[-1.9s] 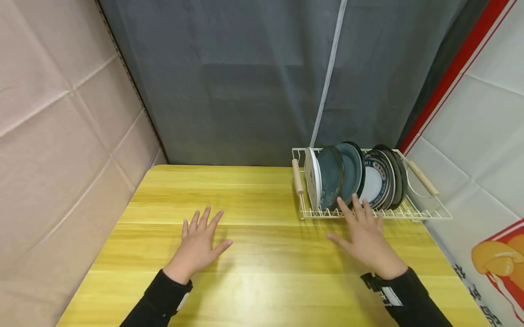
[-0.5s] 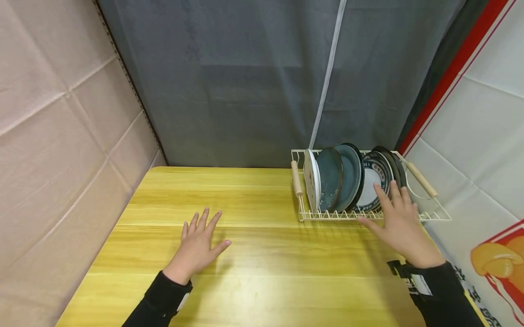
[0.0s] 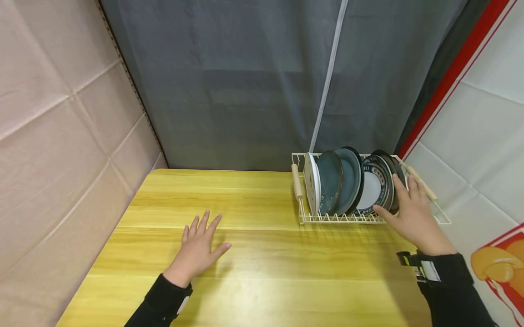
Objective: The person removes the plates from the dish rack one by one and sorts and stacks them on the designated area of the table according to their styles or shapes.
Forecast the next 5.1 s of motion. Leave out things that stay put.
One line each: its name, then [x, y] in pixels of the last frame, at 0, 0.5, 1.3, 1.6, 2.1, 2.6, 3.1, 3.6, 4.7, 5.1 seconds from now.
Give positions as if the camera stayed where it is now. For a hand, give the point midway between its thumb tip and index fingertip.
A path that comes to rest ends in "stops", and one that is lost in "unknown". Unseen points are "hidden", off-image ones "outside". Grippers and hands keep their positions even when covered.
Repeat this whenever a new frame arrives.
cream plate with dark red rim: [393, 178] [393, 178] [393, 178] [393, 179] [393, 179] [395, 178] [420, 168] [441, 160] [429, 163] [401, 173]
right hand: [389, 191] [395, 183] [405, 179] [407, 179] [407, 188] [413, 192] [446, 184] [469, 180] [453, 194] [426, 201]

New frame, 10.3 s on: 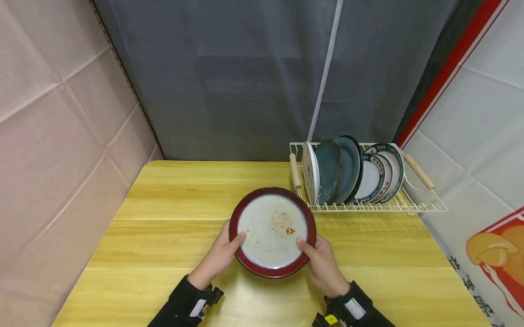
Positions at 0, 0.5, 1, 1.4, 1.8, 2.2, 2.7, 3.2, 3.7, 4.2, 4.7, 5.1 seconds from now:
cream plate with dark red rim: [273, 233] [272, 233] [271, 232] [261, 225] [234, 210] [205, 205] [174, 203] [167, 205] [162, 206] stops
left hand: [244, 224] [245, 225] [242, 226] [233, 225] [210, 218] [180, 218] [157, 220] [151, 223] [149, 224] [147, 225] [143, 224] [141, 226]
right hand: [300, 235] [300, 234] [300, 232] [304, 230] [315, 225] [319, 225] [325, 227] [328, 228] [331, 228] stops

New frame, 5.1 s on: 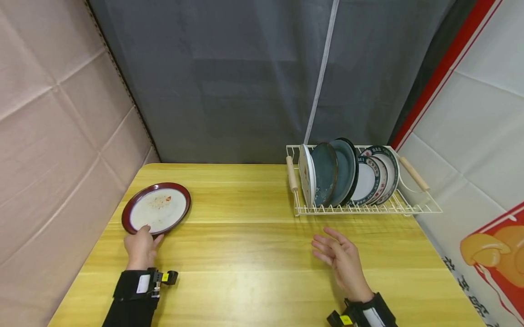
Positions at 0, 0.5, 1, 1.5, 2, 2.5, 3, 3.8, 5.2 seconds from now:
left hand: [136, 230] [134, 232] [132, 232] [137, 228] [180, 228] [212, 234] [221, 236] stops
right hand: [329, 234] [330, 235] [330, 235] [331, 233] [331, 231] [336, 229] [353, 218] [403, 184] [407, 188]

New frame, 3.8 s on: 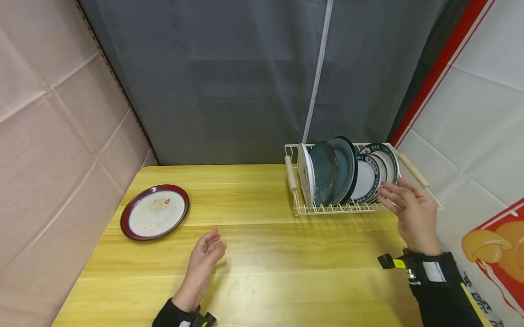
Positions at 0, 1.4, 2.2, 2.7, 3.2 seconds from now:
white plate with teal lettered rim: [382, 170] [385, 171] [400, 164] [429, 150] [434, 143]
right hand: [403, 182] [407, 186] [431, 176] [465, 170] [468, 173]

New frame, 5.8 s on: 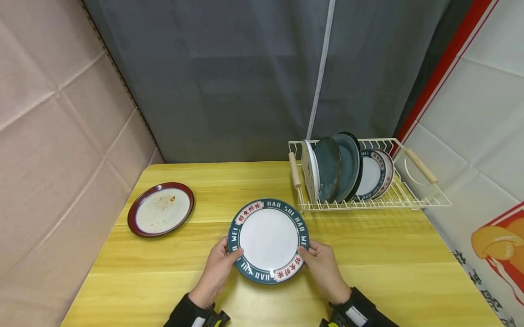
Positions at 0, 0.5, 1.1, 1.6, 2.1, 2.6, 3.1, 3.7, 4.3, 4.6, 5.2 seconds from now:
white plate with teal lettered rim: [269, 241] [268, 243] [262, 234] [221, 217] [177, 207] [159, 209] [158, 211] [157, 212] [160, 211] stops
left hand: [242, 244] [242, 247] [235, 243] [198, 234] [159, 227] [146, 229] [144, 227] [129, 234] [133, 236] [137, 234] [141, 234]
right hand: [300, 248] [301, 248] [307, 238] [315, 234] [319, 232] [321, 233] [321, 235] stops

